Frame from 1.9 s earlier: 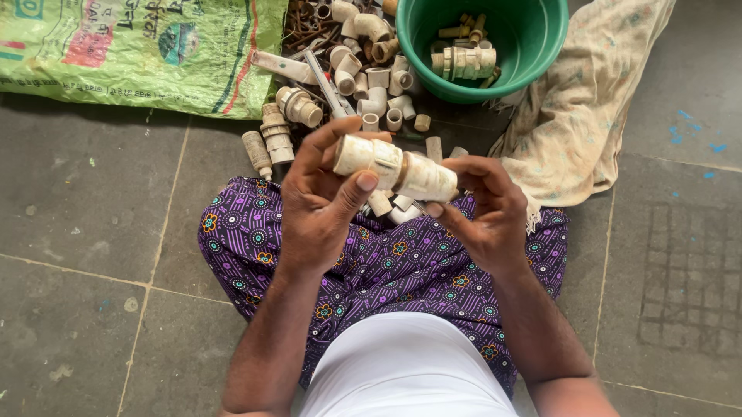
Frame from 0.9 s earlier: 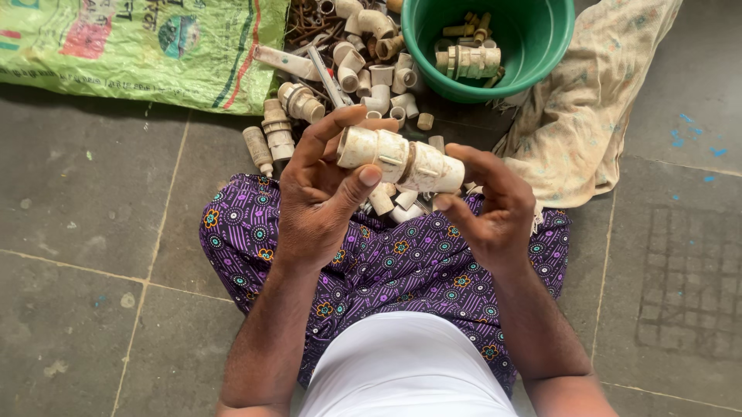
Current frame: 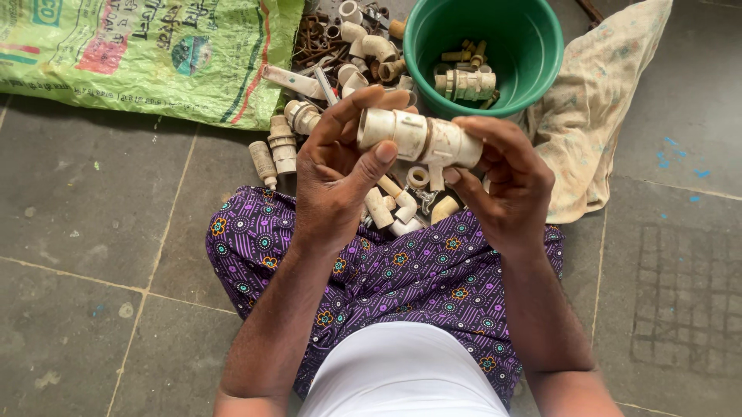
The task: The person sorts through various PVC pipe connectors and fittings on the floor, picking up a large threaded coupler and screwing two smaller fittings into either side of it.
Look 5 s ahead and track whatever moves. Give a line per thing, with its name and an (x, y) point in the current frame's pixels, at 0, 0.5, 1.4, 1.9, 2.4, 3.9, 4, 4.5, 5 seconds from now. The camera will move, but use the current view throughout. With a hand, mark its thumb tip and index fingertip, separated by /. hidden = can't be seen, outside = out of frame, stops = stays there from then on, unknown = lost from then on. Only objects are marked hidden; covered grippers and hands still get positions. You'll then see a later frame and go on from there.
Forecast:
white threaded PVC coupler assembly: (420, 138) (421, 133) (419, 159) (423, 164) (429, 161) (419, 156) (418, 156) (421, 159) (424, 163)
left hand: (389, 148)/(378, 91) (390, 133)/(391, 90) (385, 174)/(379, 128) (391, 178)/(385, 128) (396, 177)/(391, 126) (380, 159)/(376, 119) (380, 160)/(376, 119) (386, 165)/(379, 124) (387, 171)/(380, 125)
right hand: (449, 175)/(469, 125) (456, 154)/(464, 117) (453, 185)/(468, 145) (466, 181)/(475, 142) (470, 177)/(476, 144) (468, 188)/(481, 149) (470, 181)/(486, 143) (469, 183)/(485, 136) (456, 191)/(473, 151)

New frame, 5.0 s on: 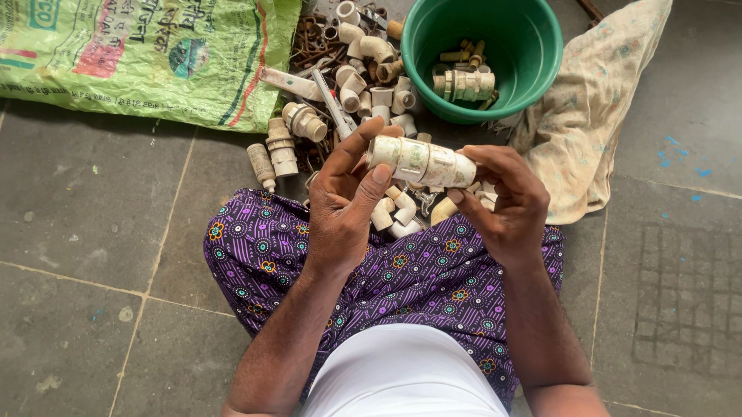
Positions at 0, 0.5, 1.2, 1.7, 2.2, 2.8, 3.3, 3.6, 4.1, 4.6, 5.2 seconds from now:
white threaded PVC coupler assembly: (422, 163) (427, 170) (407, 186) (482, 89) (472, 96) (474, 105) stops
left hand: (385, 171)/(378, 125) (390, 181)/(386, 132) (382, 183)/(384, 146) (394, 171)/(395, 160) (356, 142)/(360, 140) (410, 179)/(406, 176) (445, 255)/(445, 248) (465, 262)/(463, 246) (461, 248)/(451, 226) (474, 237)/(462, 208) (396, 224)/(390, 200)
right hand: (454, 191)/(471, 150) (459, 191)/(467, 155) (443, 209)/(431, 194) (496, 94)/(504, 99) (498, 85)/(495, 85) (478, 164)/(475, 159) (515, 170)/(514, 168) (524, 170)/(522, 168) (500, 181)/(501, 172) (487, 174)/(504, 139) (438, 202)/(443, 163)

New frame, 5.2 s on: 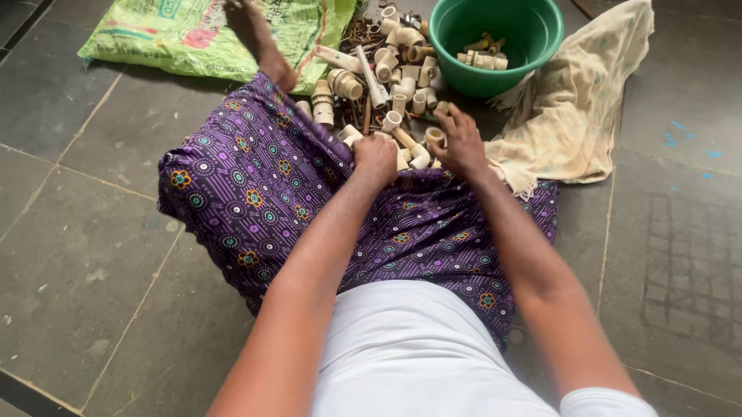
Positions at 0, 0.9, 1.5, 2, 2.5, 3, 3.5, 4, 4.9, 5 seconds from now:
yellowed PVC elbow: (427, 162) (427, 162) (427, 162) (427, 162) (427, 162) (427, 162) (419, 181) (418, 157) (406, 142) (407, 143)
white PVC elbow: (401, 172) (401, 172) (401, 172) (401, 172) (397, 161) (399, 152) (393, 168) stops
beige PVC bend: hidden hidden hidden hidden hidden hidden (425, 143) (415, 136) (414, 125) (414, 125)
left hand: (389, 164)/(387, 145) (352, 217)/(348, 214) (344, 140)/(345, 142) (379, 174)/(376, 170) (389, 173)/(398, 165) (387, 167)/(387, 159) (410, 205)/(418, 198) (427, 173)/(418, 156) (367, 154)/(363, 153) (354, 154)/(351, 153)
right hand: (427, 146)/(433, 108) (427, 140)/(433, 122) (444, 130)/(444, 115) (438, 152)/(442, 130) (450, 118)/(447, 108) (451, 144)/(457, 126) (426, 138)/(430, 138) (419, 147)/(422, 127) (407, 133)/(412, 124) (405, 146)/(412, 132)

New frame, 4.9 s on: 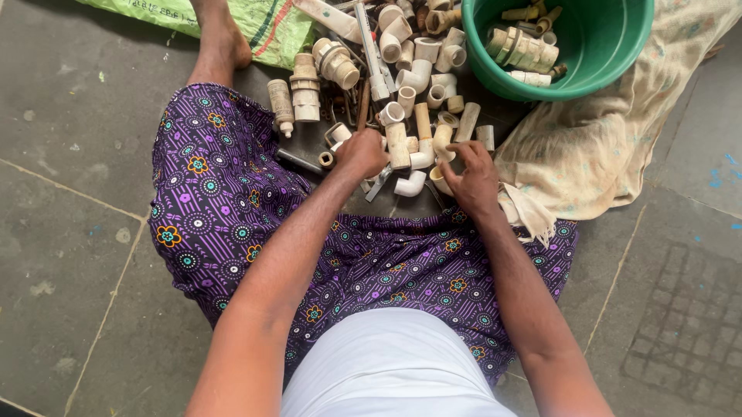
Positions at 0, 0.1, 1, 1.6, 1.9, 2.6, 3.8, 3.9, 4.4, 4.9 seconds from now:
yellowed PVC elbow: (442, 180) (442, 178) (438, 167) (439, 143) (437, 141) (417, 130) (417, 130) (417, 130) (417, 130) (414, 136)
left hand: (382, 161)/(378, 159) (365, 159)/(361, 155) (191, 62)/(180, 52) (361, 178)/(348, 169) (375, 261)/(372, 257) (382, 271)/(378, 259) (438, 267)/(422, 245) (435, 261)/(420, 243) (434, 245)/(422, 230) (406, 158)/(429, 132)
right hand: (442, 160)/(451, 146) (437, 176)/(448, 155) (444, 175)/(452, 174) (442, 152)/(451, 149) (445, 154)/(452, 139) (461, 191)/(466, 180) (479, 206)/(480, 189) (464, 212)/(466, 197) (440, 243)/(455, 217) (446, 243)/(450, 227)

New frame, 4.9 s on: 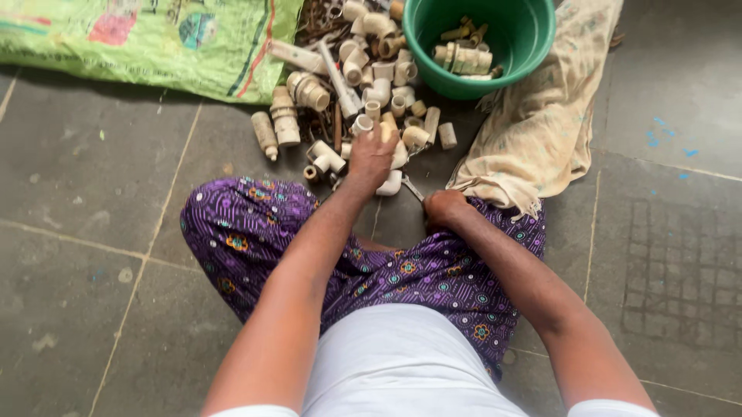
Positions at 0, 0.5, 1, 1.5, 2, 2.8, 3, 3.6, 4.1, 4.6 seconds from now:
yellowed PVC elbow: (387, 130) (380, 127) (362, 144) stops
small thin white pipe piece: hidden hidden (421, 127) (411, 143) (399, 142) (396, 128) (389, 131) (385, 134) hidden hidden
left hand: (383, 148)/(399, 122) (378, 144)/(378, 113) (302, 179)/(296, 168) (317, 189)/(310, 179) (325, 190)/(323, 174) (372, 130)/(362, 112) (373, 151)/(374, 135) (366, 134)/(366, 125) (342, 99)/(340, 96) (310, 92)/(316, 98)
right hand: (431, 224)/(433, 211) (419, 179)/(420, 161) (426, 122)/(425, 116) (403, 145)/(404, 137) (399, 148)/(401, 141) (400, 140)/(405, 131) (389, 144)/(389, 139) (395, 125)/(396, 119) (363, 116)/(363, 106) (341, 136)/(351, 114)

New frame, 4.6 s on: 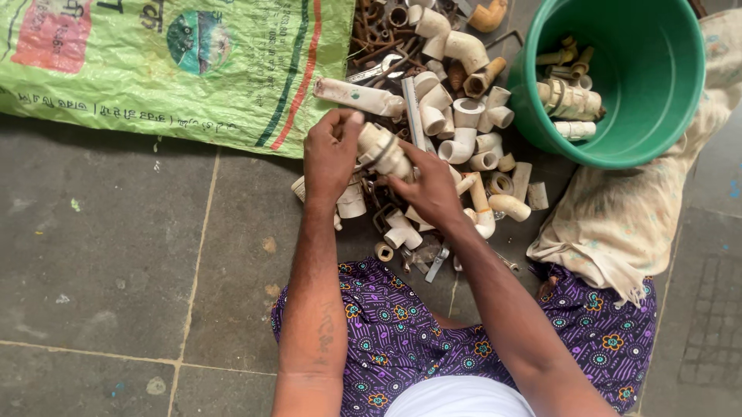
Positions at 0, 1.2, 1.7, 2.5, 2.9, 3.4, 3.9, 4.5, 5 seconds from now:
large threaded connector with dark washer: (380, 151) (405, 172) (414, 186) (423, 178) (429, 200) (441, 175) (436, 199) (437, 162) (434, 169)
left hand: (353, 122)/(353, 122) (407, 148)/(409, 127) (414, 218)/(437, 149) (444, 187)/(433, 136) (425, 227)/(454, 159) (460, 180)/(452, 136) (429, 219)/(460, 154) (446, 163)/(446, 121) (438, 166)/(448, 131)
right hand: (393, 180)/(403, 144) (424, 189)/(430, 161) (422, 224)/(407, 201) (409, 212)/(433, 174) (443, 232)/(418, 230) (426, 207)/(449, 172) (445, 226)/(419, 221) (421, 202)/(424, 179) (435, 186)/(421, 193)

